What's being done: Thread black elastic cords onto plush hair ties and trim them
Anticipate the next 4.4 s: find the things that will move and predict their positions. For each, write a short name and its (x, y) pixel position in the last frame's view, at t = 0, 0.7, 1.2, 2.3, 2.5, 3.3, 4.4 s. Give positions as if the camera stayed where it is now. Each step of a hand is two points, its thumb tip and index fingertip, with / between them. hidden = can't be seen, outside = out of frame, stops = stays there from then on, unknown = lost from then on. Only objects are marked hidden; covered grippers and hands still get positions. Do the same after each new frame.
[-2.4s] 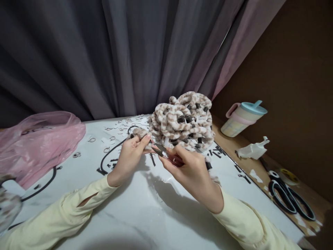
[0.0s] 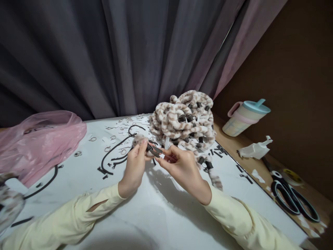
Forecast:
spotted plush hair tie: (143, 144) (147, 146) hidden (155, 143) (164, 152) (166, 155) (100, 213)
small thread snips: (160, 153) (161, 151) (170, 153) (186, 137) (185, 145) hidden (187, 184)
right hand: (160, 157)/(171, 163) (160, 156)/(169, 159) (168, 157)/(182, 161) (176, 146)/(181, 136) (171, 152)/(173, 144) (182, 184)/(173, 176) (184, 189)/(186, 187)

